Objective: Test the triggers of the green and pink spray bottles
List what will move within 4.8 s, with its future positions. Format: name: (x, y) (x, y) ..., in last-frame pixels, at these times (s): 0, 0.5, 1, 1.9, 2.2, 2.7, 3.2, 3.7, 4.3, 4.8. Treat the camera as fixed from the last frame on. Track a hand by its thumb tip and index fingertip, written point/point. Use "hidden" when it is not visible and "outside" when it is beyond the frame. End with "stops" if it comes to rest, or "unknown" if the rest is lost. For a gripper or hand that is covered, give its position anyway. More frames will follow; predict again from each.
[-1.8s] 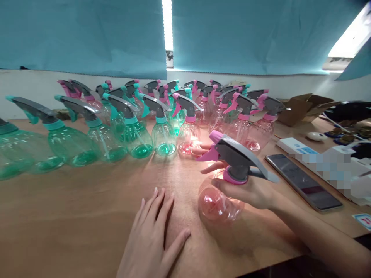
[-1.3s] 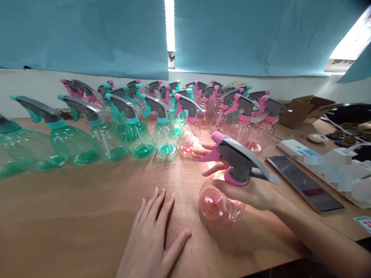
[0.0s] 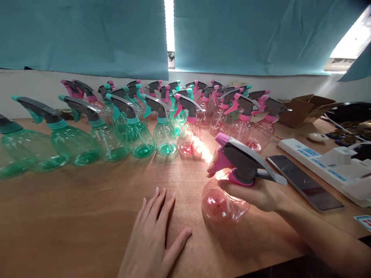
pink spray bottle with grey head: (231, 185) (229, 182) (228, 181) (228, 180) (233, 162) (216, 129) (217, 126) (218, 123) stops
pink spray bottle with grey head: (242, 125) (242, 125) (242, 125) (242, 125) (242, 125) (242, 125) (242, 125) (241, 124) (244, 133) (220, 184)
right hand: (224, 179)/(205, 177) (213, 178)/(192, 155) (213, 179)/(212, 182) (215, 201)/(227, 182) (223, 174)/(230, 156) (211, 135)/(219, 121) (213, 130)/(225, 115) (236, 130)/(248, 125) (235, 141)/(251, 132) (214, 202)/(221, 169)

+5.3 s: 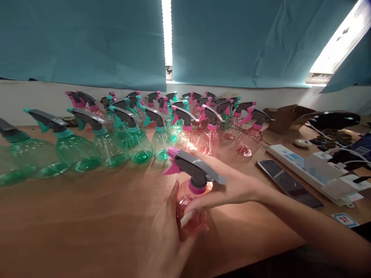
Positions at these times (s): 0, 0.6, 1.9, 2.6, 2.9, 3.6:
pink spray bottle with grey head: (194, 197) hidden (202, 170) stops
left hand: (196, 220)/(178, 183) (183, 228)/(177, 198) (182, 226)/(175, 199) stops

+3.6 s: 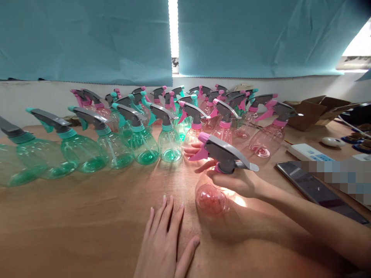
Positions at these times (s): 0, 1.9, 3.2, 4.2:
right hand: (211, 177)/(188, 151) (210, 176)/(199, 170) (213, 177)/(188, 156) unknown

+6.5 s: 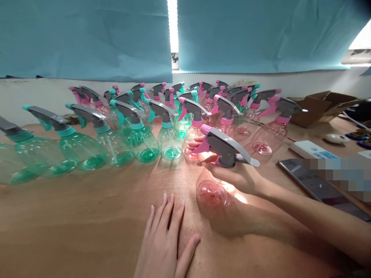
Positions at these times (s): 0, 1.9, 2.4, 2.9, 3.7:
pink spray bottle with grey head: hidden (219, 172) (217, 172) (217, 172) (252, 133)
left hand: (191, 232)/(185, 203) (190, 233)/(185, 203) (191, 233)/(186, 204) (192, 231)/(185, 204) (208, 234)/(205, 200)

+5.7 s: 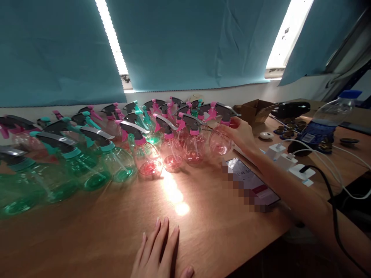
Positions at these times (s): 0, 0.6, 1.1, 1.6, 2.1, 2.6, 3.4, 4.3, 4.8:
pink spray bottle with grey head: (222, 133) (173, 211) (97, 265) (83, 264) (95, 240) (91, 235) (127, 209) stops
right hand: (217, 125)/(222, 123) (162, 204)/(170, 193) outside/(75, 255) outside/(2, 254) (96, 234)/(80, 242) (85, 231)/(63, 236) (112, 208)/(97, 187) (115, 207)/(91, 194) (117, 206)/(119, 207)

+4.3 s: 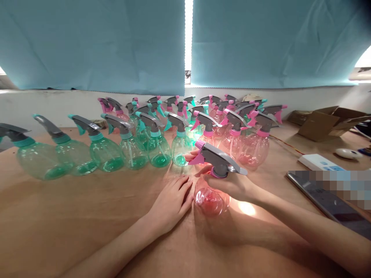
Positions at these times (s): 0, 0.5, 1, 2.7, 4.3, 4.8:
right hand: (204, 179)/(187, 162) (209, 178)/(213, 179) (206, 177)/(198, 170) (212, 179)/(198, 173) (212, 179)/(206, 172) (213, 176)/(202, 174)

